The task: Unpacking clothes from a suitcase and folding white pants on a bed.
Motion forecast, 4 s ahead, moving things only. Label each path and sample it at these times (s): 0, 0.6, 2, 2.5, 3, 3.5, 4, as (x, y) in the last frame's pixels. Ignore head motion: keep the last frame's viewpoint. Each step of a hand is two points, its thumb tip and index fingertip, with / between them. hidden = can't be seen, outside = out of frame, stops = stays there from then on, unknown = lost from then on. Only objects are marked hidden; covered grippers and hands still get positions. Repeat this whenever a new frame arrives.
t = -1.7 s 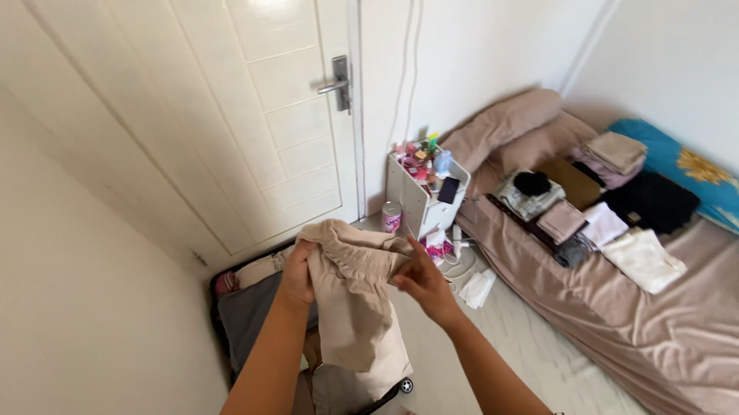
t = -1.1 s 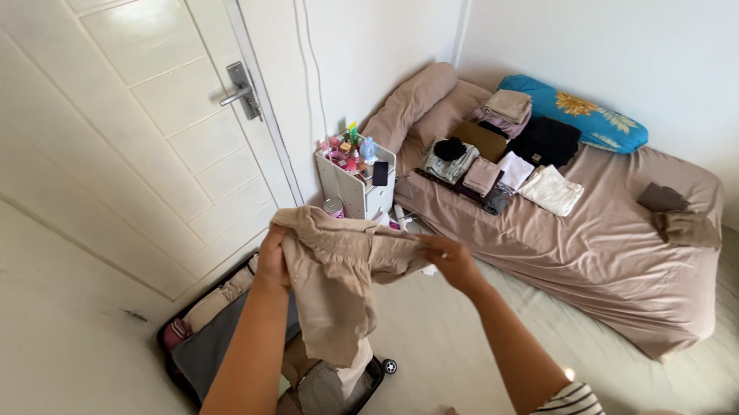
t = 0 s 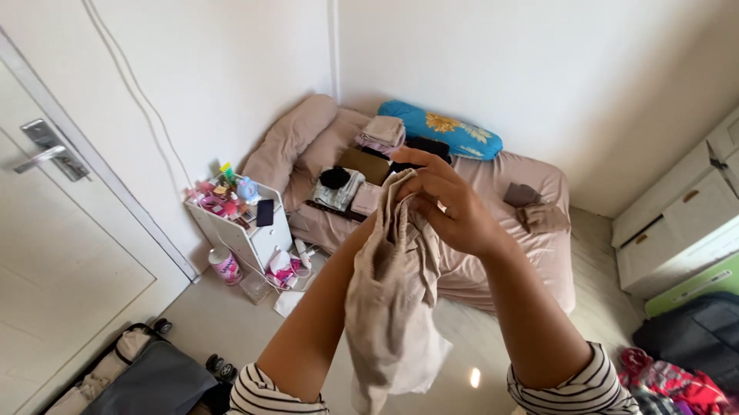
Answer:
off-white elastic-waist pants: (393, 294) (433, 261) (447, 240) (529, 238) (534, 216) (496, 189) (501, 191)
left hand: (374, 213)/(382, 194) (344, 285)/(357, 296) (379, 243)/(393, 242) (443, 236)/(447, 218) (458, 210)/(455, 205) (434, 187)/(432, 187) (436, 217)/(437, 212)
right hand: (410, 205)/(403, 202) (489, 192)/(486, 183) (516, 172)/(518, 161) (667, 189)/(670, 165) (659, 182)/(654, 168) (583, 152)/(579, 148) (546, 135)/(553, 127)

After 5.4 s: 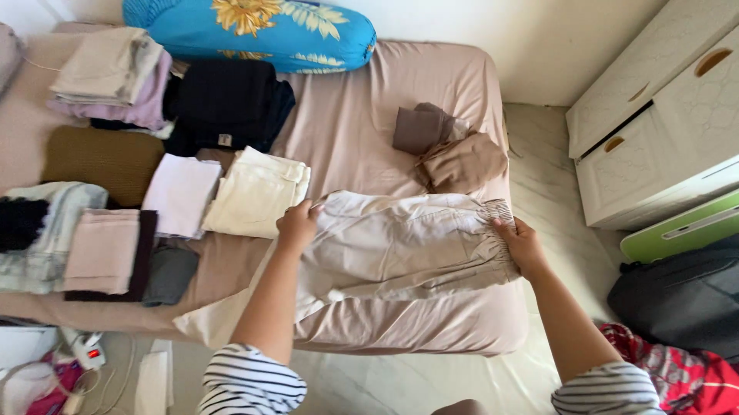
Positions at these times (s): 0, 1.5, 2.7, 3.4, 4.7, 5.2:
off-white elastic-waist pants: (369, 248) (369, 245) (365, 247) (361, 254) (354, 255) (353, 254)
left hand: (320, 207)/(312, 210) (188, 278)/(169, 286) (237, 287)/(206, 275) (233, 289)/(208, 278) (368, 294)/(363, 291) (364, 295)/(362, 292)
right hand: (497, 221)/(492, 224) (523, 217)/(532, 209) (502, 260)/(515, 249) (428, 283)/(425, 272) (418, 286)/(421, 278) (416, 287)/(415, 281)

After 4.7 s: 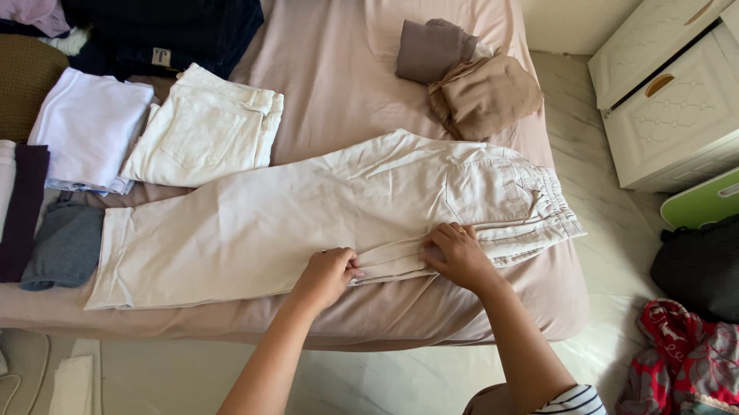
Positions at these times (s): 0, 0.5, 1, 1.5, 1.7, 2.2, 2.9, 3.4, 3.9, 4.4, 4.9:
off-white elastic-waist pants: (341, 219) (341, 217) (336, 215) (325, 220) (319, 219) (311, 218) (307, 217) (310, 215) (326, 217) (342, 221) (333, 229)
left hand: (361, 270)/(354, 266) (358, 273)/(354, 269) (330, 270)/(338, 268) (318, 274)/(325, 271) (323, 278)/(325, 271) (315, 274)/(321, 274) (312, 279)/(316, 271) (317, 282)/(321, 277) (347, 268)/(345, 239) (356, 276)/(351, 245) (120, 306)/(89, 307)
right hand: (428, 258)/(431, 247) (428, 260)/(426, 252) (451, 252)/(443, 250) (502, 257)/(492, 234) (487, 249)/(487, 235) (513, 228)/(508, 218) (514, 215)/(513, 212) (533, 213)/(531, 209) (438, 237)/(437, 230) (395, 143)/(394, 112) (393, 170)/(387, 155)

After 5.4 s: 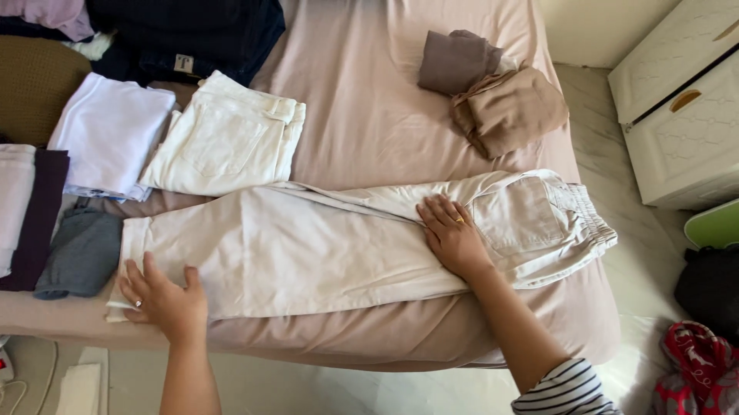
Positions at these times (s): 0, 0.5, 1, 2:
off-white elastic-waist pants: (364, 248) (373, 237) (381, 234) (447, 228)
left hand: (186, 271)/(143, 257) (142, 287)/(92, 310) (156, 257)/(154, 247) (398, 266)/(388, 247)
right hand: (427, 230)/(421, 206) (394, 217)/(391, 192) (385, 218)/(381, 190) (396, 208)/(404, 182)

